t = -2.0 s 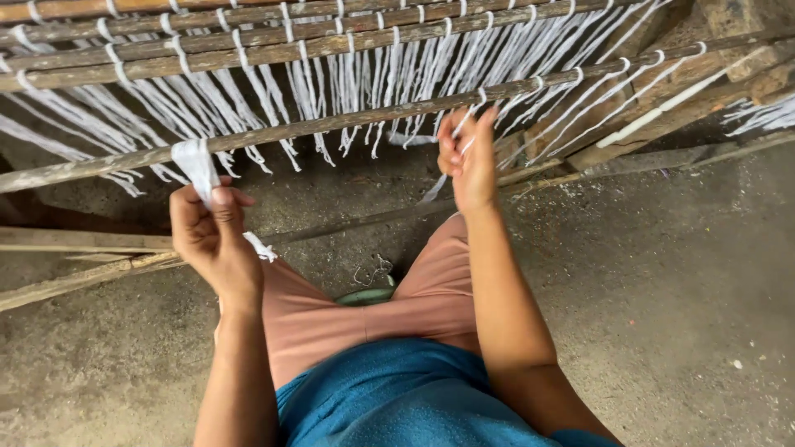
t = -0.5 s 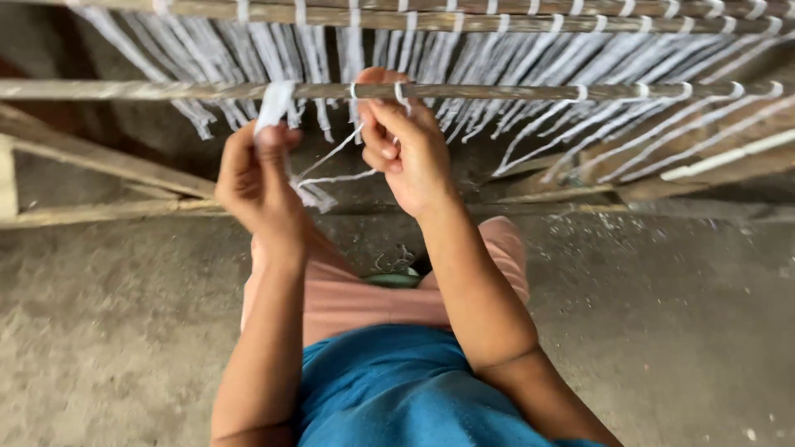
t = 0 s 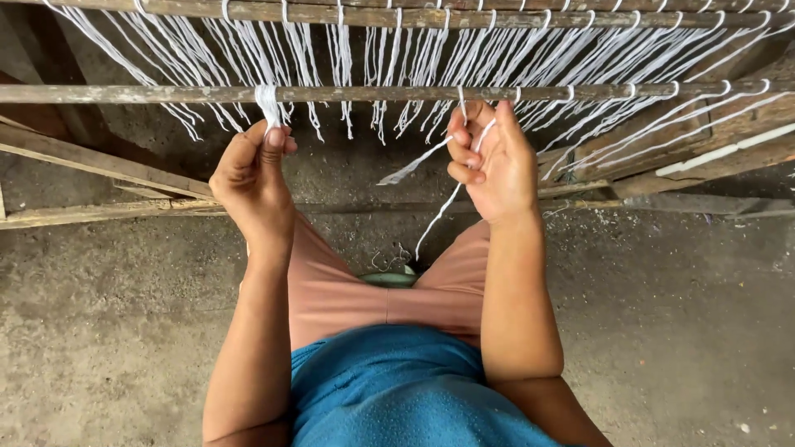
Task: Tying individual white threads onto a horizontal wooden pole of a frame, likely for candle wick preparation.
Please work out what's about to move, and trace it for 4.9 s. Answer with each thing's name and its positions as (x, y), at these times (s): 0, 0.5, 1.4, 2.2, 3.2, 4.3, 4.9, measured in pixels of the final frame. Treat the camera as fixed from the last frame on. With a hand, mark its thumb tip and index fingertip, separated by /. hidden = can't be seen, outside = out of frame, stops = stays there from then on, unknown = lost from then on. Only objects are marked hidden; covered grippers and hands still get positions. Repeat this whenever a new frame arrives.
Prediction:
bundle of white threads: (268, 106) (273, 108) (274, 106) (260, 96) (234, 101) (227, 105) (217, 99)
left hand: (276, 128)/(287, 129) (269, 133)/(285, 129) (269, 138)/(281, 140) (277, 123)/(282, 124) (243, 128)/(272, 121) (216, 129)/(232, 137) (195, 117)/(212, 118)
right hand: (506, 100)/(457, 123) (414, 168)/(404, 178) (317, 95)/(311, 102) (316, 108)/(321, 106) (420, 84)/(372, 112) (286, 110)/(278, 104) (266, 101)/(259, 106)

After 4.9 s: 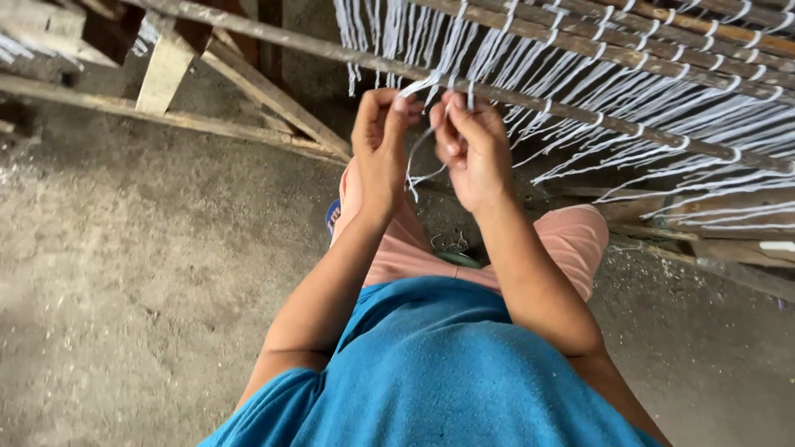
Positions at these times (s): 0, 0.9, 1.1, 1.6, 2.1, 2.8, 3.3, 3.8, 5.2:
grey-brown wooden pole: (497, 94) (497, 94) (497, 94) (497, 94) (497, 94) (497, 94) (497, 97) (560, 84) (641, 32)
bundle of white threads: (419, 87) (379, 81) (380, 86) (334, 70) (336, 77) (297, 61) hidden hidden hidden
left hand: (398, 98)/(406, 100) (365, 93)/(372, 93) (363, 103)/(369, 100) (322, 84)/(330, 84) (326, 97)/(328, 90) (292, 81)/(294, 77) (253, 74)/(247, 28) outside outside
right hand: (453, 98)/(444, 100) (429, 179)/(431, 184) (410, 214)/(414, 216) (409, 108)/(396, 112) (397, 207)/(407, 213) (359, 106)/(340, 111) (524, 248)/(507, 227) outside unknown

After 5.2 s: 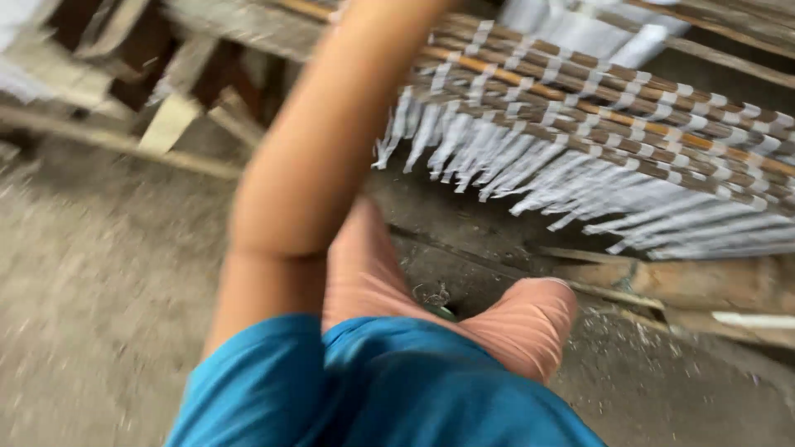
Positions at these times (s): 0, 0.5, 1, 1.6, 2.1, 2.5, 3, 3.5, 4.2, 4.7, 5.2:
light brown wooden pole: hidden (434, 144) (477, 157) (592, 201) (478, 174) stops
bundle of white threads: hidden (554, 186) (528, 184) (488, 178) (489, 185) (500, 192) (491, 194) (487, 190) (465, 187) (476, 188) (494, 189)
left hand: (622, 25)/(605, 51) (555, 205)/(572, 197) (520, 202)/(526, 193) (488, 191)/(492, 196) (478, 199)/(483, 201) (498, 206)/(500, 205) (482, 211)/(496, 207) (487, 204)/(496, 205) (470, 200)/(477, 203) (484, 204)/(487, 215) (492, 196)/(498, 204)

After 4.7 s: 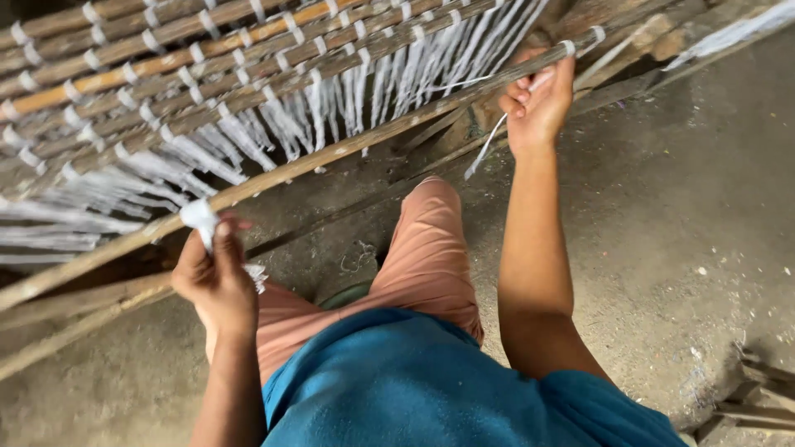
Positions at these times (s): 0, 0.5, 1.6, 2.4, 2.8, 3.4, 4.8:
bundle of white threads: (201, 220) (210, 211) (217, 212) (231, 204) (238, 193) (236, 197) (203, 224)
left hand: (224, 228)/(246, 227) (212, 222)/(233, 218) (224, 237)/(236, 226) (290, 230)/(272, 212) (290, 223)/(285, 226) (306, 237)/(278, 237) (224, 236)/(244, 238)
right hand: (571, 53)/(529, 60) (286, 198)/(275, 201) (303, 191)/(303, 206) (317, 251)/(318, 250) (314, 234)/(327, 241) (265, 208)/(251, 191) (515, 82)/(502, 95)

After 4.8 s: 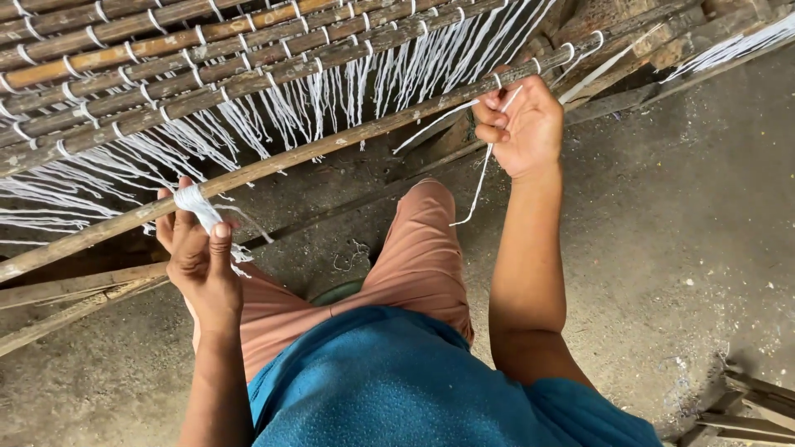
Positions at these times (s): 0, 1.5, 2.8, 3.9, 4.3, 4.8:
bundle of white threads: (199, 207) (228, 191) (220, 201) (200, 204) (200, 209) (207, 207)
left hand: (220, 220)/(239, 224) (233, 222)/(251, 219) (247, 227)/(251, 235) (225, 218)/(241, 227) (220, 218)/(238, 227) (236, 221)/(245, 232)
right hand: (517, 80)/(504, 94) (253, 189)/(245, 179) (244, 201)/(244, 187) (387, 131)/(366, 147) (435, 110)/(408, 125) (405, 153)/(389, 163)

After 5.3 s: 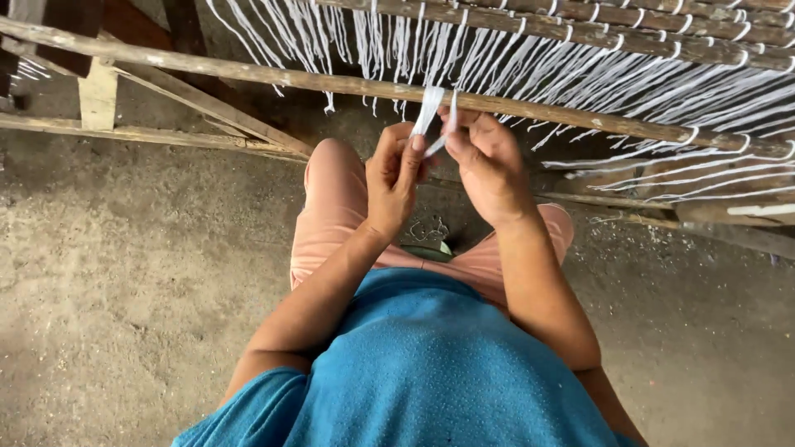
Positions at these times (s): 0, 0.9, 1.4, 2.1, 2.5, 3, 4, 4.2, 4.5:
bundle of white threads: (427, 110) (389, 106) (395, 107) (405, 103) stops
left hand: (419, 140)/(426, 136) (391, 126)/(398, 130) (396, 130)/(396, 115) (397, 128)/(405, 125) (396, 126)/(404, 127) (400, 127)/(408, 120) (395, 121)/(400, 121) (393, 123)/(404, 121) (386, 125)/(397, 123)
right hand: (446, 145)/(442, 124) (569, 129)/(536, 134) (514, 161)/(494, 164) (412, 114)/(410, 102) (430, 111)/(426, 108) (430, 135)/(441, 110) (528, 116)/(467, 135) (442, 160)/(431, 175) (407, 207)/(412, 222)

